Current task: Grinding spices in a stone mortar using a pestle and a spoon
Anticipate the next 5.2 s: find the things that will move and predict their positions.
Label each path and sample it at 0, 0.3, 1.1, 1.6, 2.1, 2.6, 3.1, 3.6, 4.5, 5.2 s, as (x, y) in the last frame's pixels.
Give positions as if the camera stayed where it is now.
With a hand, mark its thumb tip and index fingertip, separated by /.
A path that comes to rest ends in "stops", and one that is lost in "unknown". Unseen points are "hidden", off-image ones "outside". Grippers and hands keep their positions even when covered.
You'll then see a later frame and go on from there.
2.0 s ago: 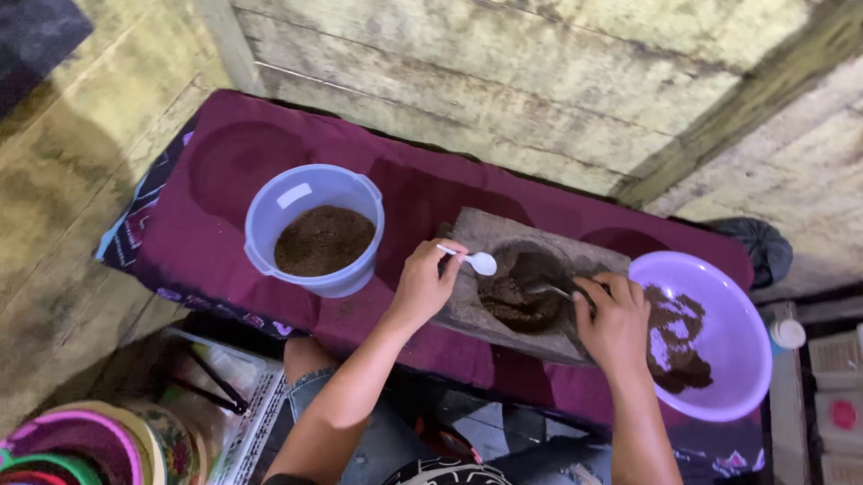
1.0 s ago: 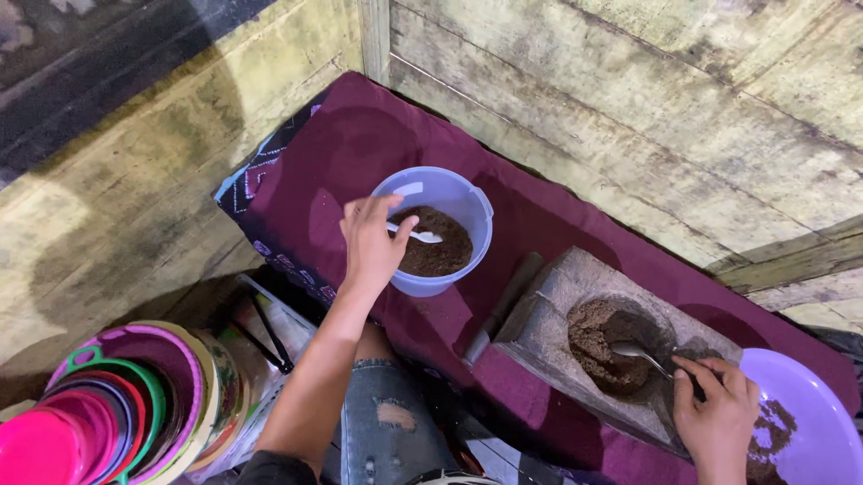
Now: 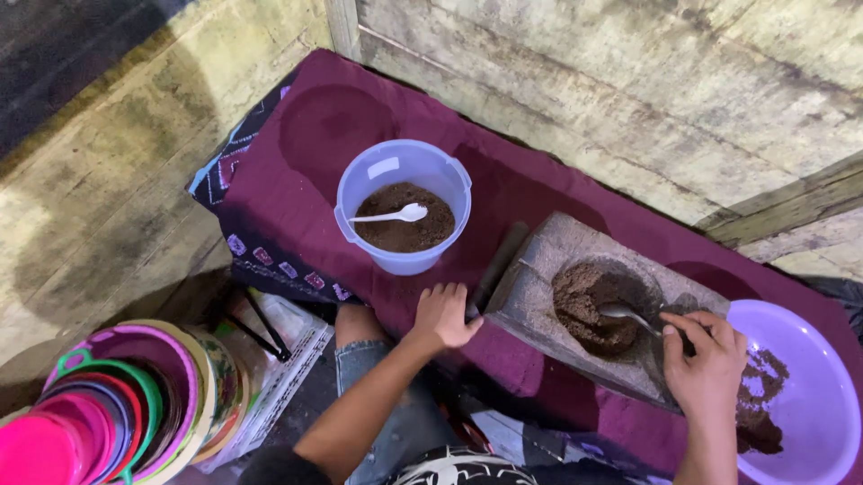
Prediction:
dark cylindrical pestle: (495, 271) (494, 276) (495, 251) (613, 291) (649, 279) (653, 245) (638, 237) (637, 232) (639, 230) (636, 240)
metal spoon: (639, 319) (637, 322) (642, 320) (643, 319) (656, 323) (668, 328) (646, 318) (682, 321) (677, 295) (676, 308)
left hand: (482, 319)/(462, 296) (477, 319)/(467, 294) (469, 297)/(474, 288) (507, 323)/(516, 316) (535, 222)/(563, 209) (600, 162)/(603, 155) (622, 178)/(628, 169) (625, 196)/(624, 182) (624, 196)/(623, 189) (624, 188)/(617, 194)
right hand: (671, 329)/(666, 316) (672, 330)/(665, 317) (673, 328)/(670, 310) (661, 252)/(631, 230) (709, 283)/(681, 292) (679, 319)/(685, 307) (662, 330)/(657, 324) (689, 328)/(693, 331) (688, 294)/(694, 301) (693, 345)/(683, 331)

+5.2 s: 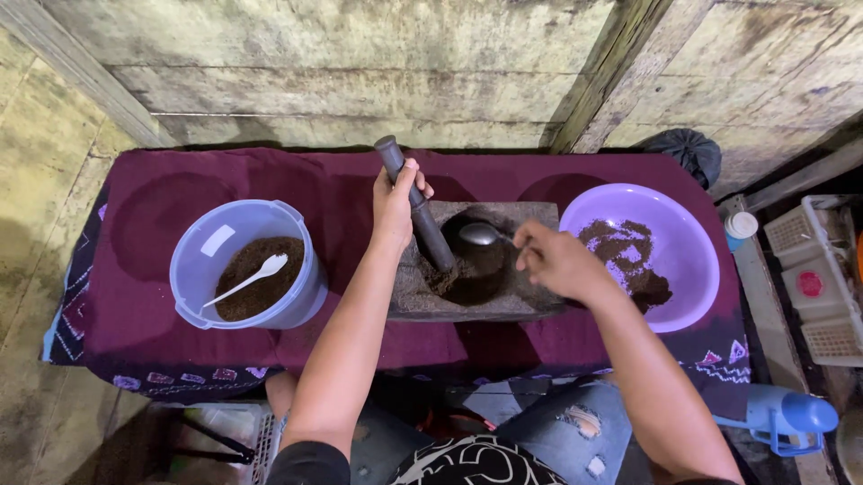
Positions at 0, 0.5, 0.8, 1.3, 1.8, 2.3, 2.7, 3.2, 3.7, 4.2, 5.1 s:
dark cylindrical pestle: (417, 206) (416, 207) (415, 209) (471, 219) (468, 191) (452, 208) (459, 226) (473, 215) (435, 236) (426, 258) (419, 269)
metal spoon: (503, 237) (513, 207) hidden hidden hidden hidden hidden hidden hidden hidden (506, 195)
left hand: (412, 161)/(412, 167) (418, 166)/(416, 172) (420, 160)/(417, 175) (506, 176)/(494, 179) (510, 137)/(497, 156) (479, 149)/(463, 147) (483, 203)/(469, 205) (506, 177)/(494, 173) (466, 204)/(445, 243) (440, 226)/(427, 267) (422, 239)/(414, 270)
right hand: (529, 260)/(518, 253) (539, 204)/(520, 198) (501, 192)/(502, 196) (507, 196)/(509, 201) (501, 198)/(504, 204) (501, 200)/(506, 204) (501, 197)/(507, 202) (502, 199)/(508, 207) (502, 198)/(503, 204) (501, 200)/(500, 199) (506, 189)/(503, 190)

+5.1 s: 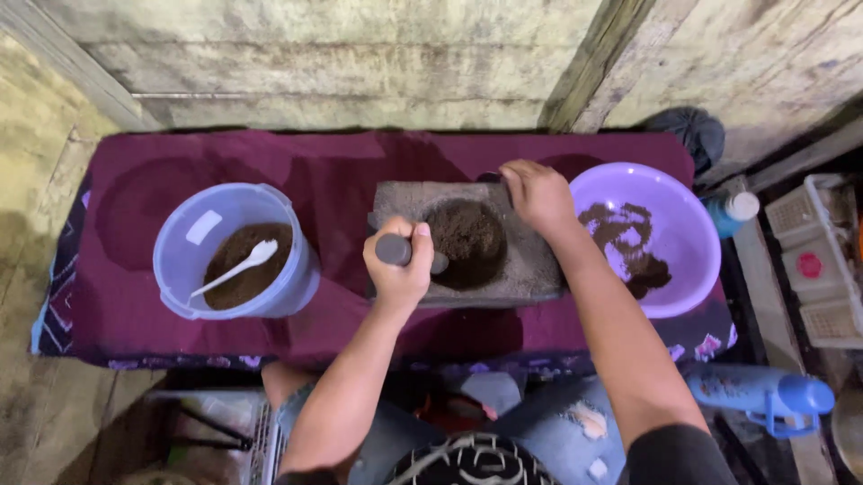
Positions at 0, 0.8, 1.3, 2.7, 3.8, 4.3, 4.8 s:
dark cylindrical pestle: (413, 256) (392, 260) (393, 249) (390, 251) (384, 239) (390, 251) (390, 246)
metal spoon: (503, 178) (500, 226) (496, 217) (470, 254) (503, 225) (482, 244) (451, 259)
left hand: (415, 224)/(407, 257) (400, 230)/(386, 269) (397, 217)/(392, 254) (398, 224)/(386, 261) (390, 204)/(379, 242) (396, 216)/(387, 254) (401, 215)/(394, 256)
right hand: (504, 171)/(500, 172) (504, 224)/(510, 226) (483, 213)/(491, 231) (470, 258)/(470, 262) (503, 224)/(489, 229) (482, 242)/(478, 252) (445, 264)/(447, 268)

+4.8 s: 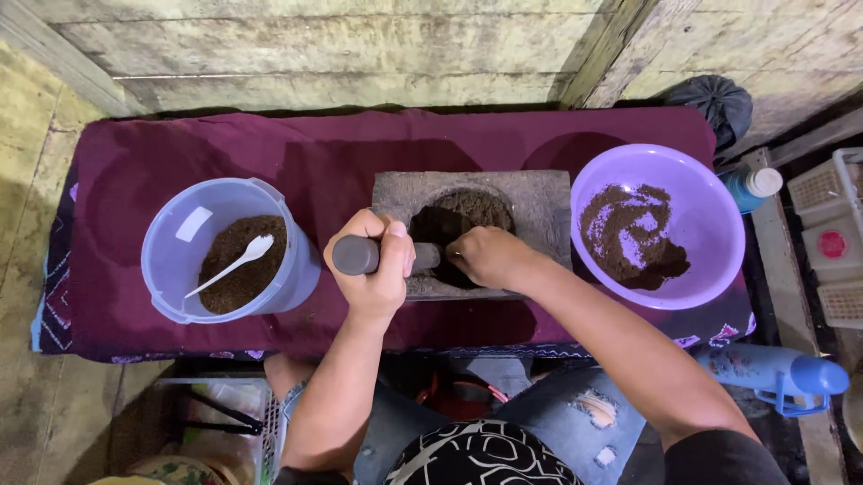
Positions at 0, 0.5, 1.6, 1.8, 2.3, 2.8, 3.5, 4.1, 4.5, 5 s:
dark cylindrical pestle: (391, 255) (392, 257) (407, 263) (406, 262) (404, 258) (407, 264) (425, 280) (426, 286) (427, 263) (430, 265)
metal spoon: (457, 253) (501, 219) (511, 252) (507, 237) (543, 243) (535, 224) (524, 200) (543, 153) (523, 175) (524, 175)
left hand: (402, 220)/(395, 265) (401, 221)/(394, 265) (420, 232)/(412, 269) (419, 230)/(411, 268) (419, 225)/(416, 261) (419, 233)/(414, 264) (443, 256)/(430, 293) (452, 257)/(440, 298) (445, 230)/(440, 266) (444, 228)/(436, 265)
right hand: (450, 259)/(452, 262) (500, 217)/(486, 219) (513, 257)/(512, 258) (518, 237)/(512, 238) (550, 260)/(545, 262) (501, 236)/(497, 236) (551, 205)/(530, 198) (559, 168)/(539, 159) (524, 177)/(513, 174) (525, 176)/(510, 170)

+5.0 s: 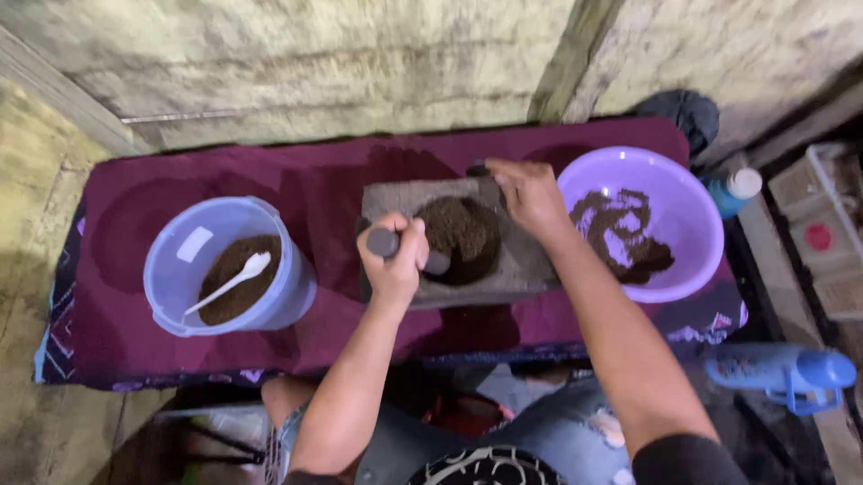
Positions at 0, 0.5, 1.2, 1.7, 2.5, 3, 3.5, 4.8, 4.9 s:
dark cylindrical pestle: (409, 253) (399, 260) (393, 284) (406, 291) (404, 286) (412, 285) (415, 275) (420, 261) (419, 254)
left hand: (420, 218)/(414, 253) (410, 226)/(404, 264) (409, 261)/(391, 299) (426, 268)/(407, 305) (426, 266)/(407, 300) (434, 263)/(416, 297) (440, 252)/(420, 285) (443, 239)/(431, 266) (442, 233)/(432, 262)

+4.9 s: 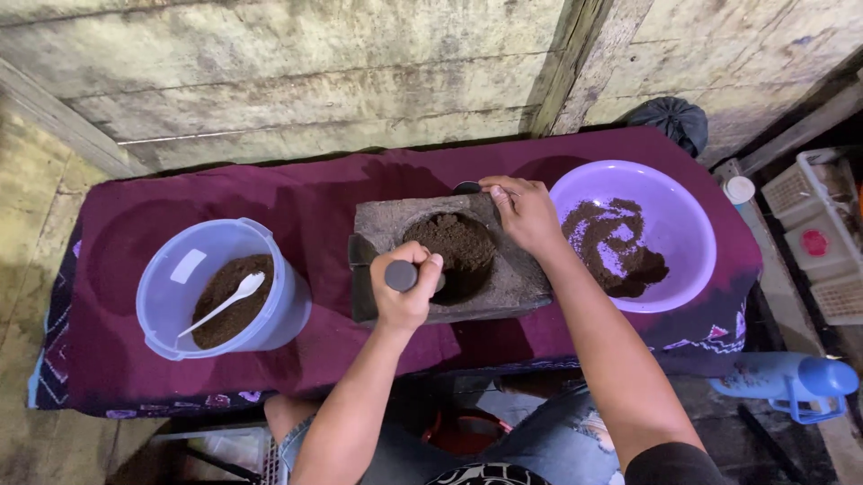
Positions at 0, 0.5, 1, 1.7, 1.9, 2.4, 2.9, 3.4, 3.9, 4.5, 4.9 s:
dark cylindrical pestle: (413, 278) (406, 276) (412, 277) (400, 306) (416, 282) (416, 296) (413, 290) (406, 289) (415, 287) (424, 290) (410, 297)
left hand: (435, 255)/(426, 285) (427, 250)/(414, 282) (432, 251)/(423, 280) (432, 283)/(404, 322) (437, 258)/(428, 286) (437, 267)/(428, 300) (434, 264)/(425, 295) (423, 266)/(411, 298) (435, 260)/(426, 290) (446, 269)/(432, 298) (434, 270)/(420, 302)

